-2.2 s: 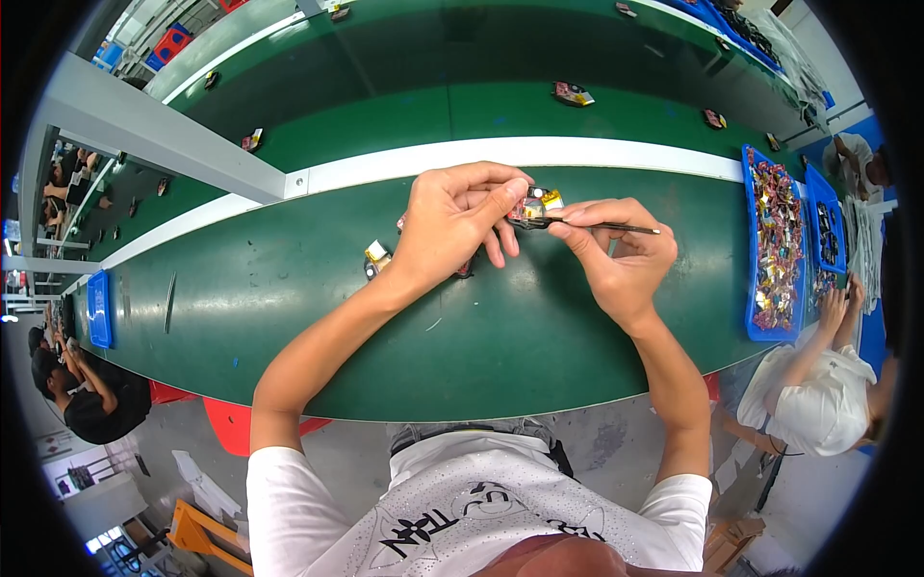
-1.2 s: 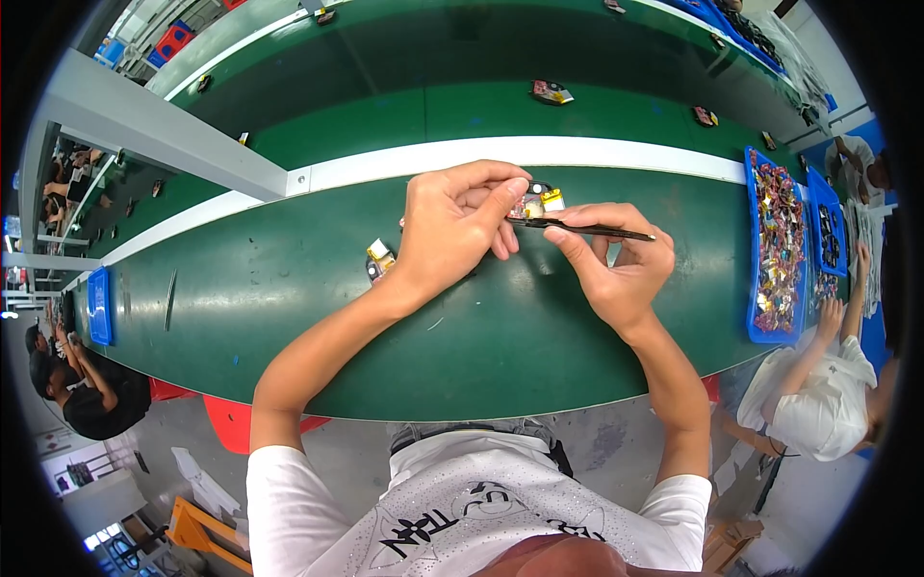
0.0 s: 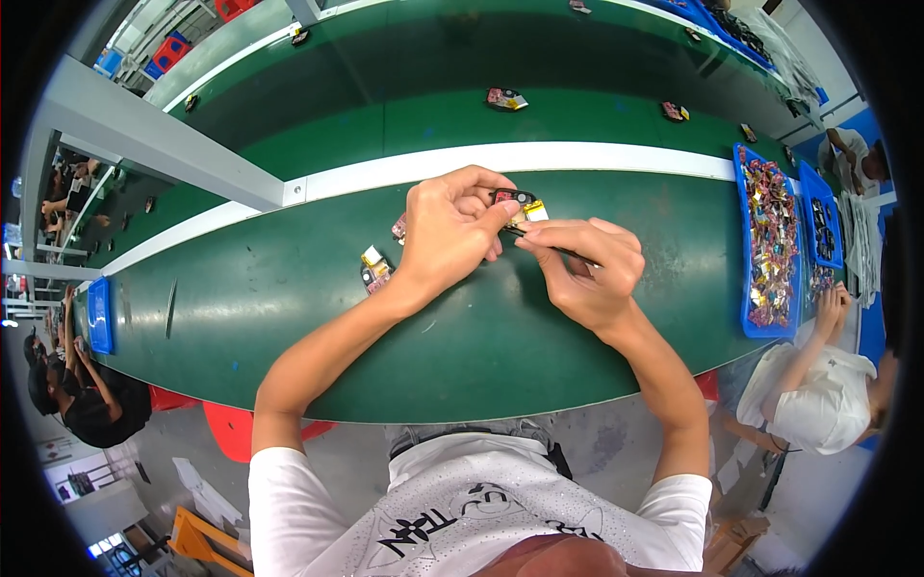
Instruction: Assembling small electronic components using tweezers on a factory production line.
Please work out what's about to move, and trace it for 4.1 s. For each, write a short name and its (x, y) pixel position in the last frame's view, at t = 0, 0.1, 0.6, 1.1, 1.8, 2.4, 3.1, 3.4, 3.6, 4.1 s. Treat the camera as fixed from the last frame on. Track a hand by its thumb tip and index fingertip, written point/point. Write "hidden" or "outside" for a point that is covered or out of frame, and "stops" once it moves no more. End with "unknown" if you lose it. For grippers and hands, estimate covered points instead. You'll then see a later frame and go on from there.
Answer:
black tweezers: (556, 247) (561, 236) (565, 221) (563, 222) (580, 211) (567, 208) (568, 206) (566, 205) (567, 205) (567, 220)
small black electronic module with battery: (517, 209) (516, 192) (423, 137) (354, 104) stops
small black electronic module with battery: (505, 100) (505, 100) (505, 100) (499, 100) (509, 209) (493, 211) (496, 214) (494, 216) (496, 216) (502, 209)
left hand: (513, 200)/(510, 191) (498, 176)/(497, 169) (423, 77)/(414, 70) (465, 96)/(453, 99) (504, 196)/(495, 195) (505, 201)/(492, 193) (510, 207)/(498, 196) (510, 208)/(499, 196) (509, 207)/(498, 197) (502, 188)/(506, 196)
right hand: (533, 236)/(536, 238) (539, 227)/(545, 227) (540, 217)/(552, 209) (538, 220)/(552, 213) (545, 215)/(555, 211) (538, 217)/(552, 208) (538, 217)/(549, 205) (538, 218)/(547, 204) (538, 218)/(548, 204) (537, 222)/(550, 217)

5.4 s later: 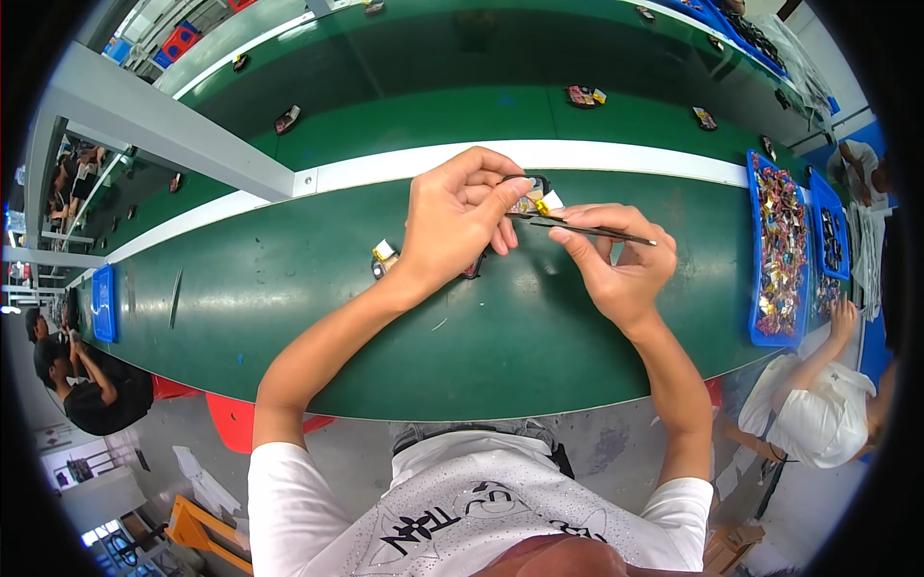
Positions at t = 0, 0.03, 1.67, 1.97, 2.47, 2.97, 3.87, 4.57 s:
black tweezers: (589, 229) (589, 229) (603, 207) (591, 213) (584, 210) (585, 197) stops
small black electronic module with battery: (534, 198) (534, 198) (403, 102) (378, 109) stops
small black electronic module with battery: (585, 97) (585, 97) (585, 97) (585, 97) (521, 101) (530, 192) stops
left hand: (521, 182)/(518, 178) (522, 183)/(519, 179) (403, 101)/(395, 97) (473, 74)/(461, 69) (505, 90)/(494, 92) (518, 173)/(512, 169) (524, 180)/(520, 172) (524, 183)/(524, 178)
right hand: (557, 228)/(571, 218) (556, 229)/(570, 219) (572, 200)/(586, 192) (560, 213)/(572, 203) (554, 214)/(565, 199) (564, 202)/(576, 194) stops

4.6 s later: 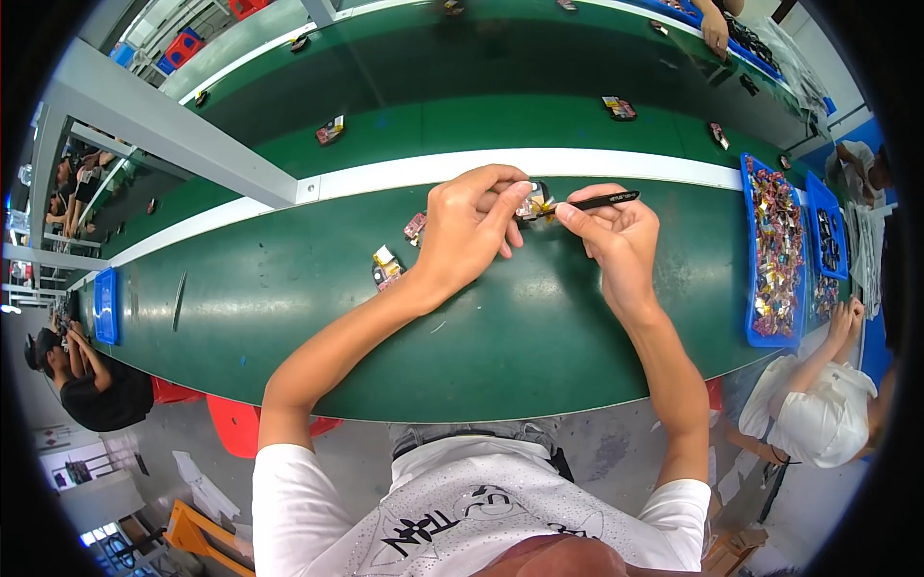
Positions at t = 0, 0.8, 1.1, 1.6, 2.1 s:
black tweezers: (589, 202) (593, 218) stops

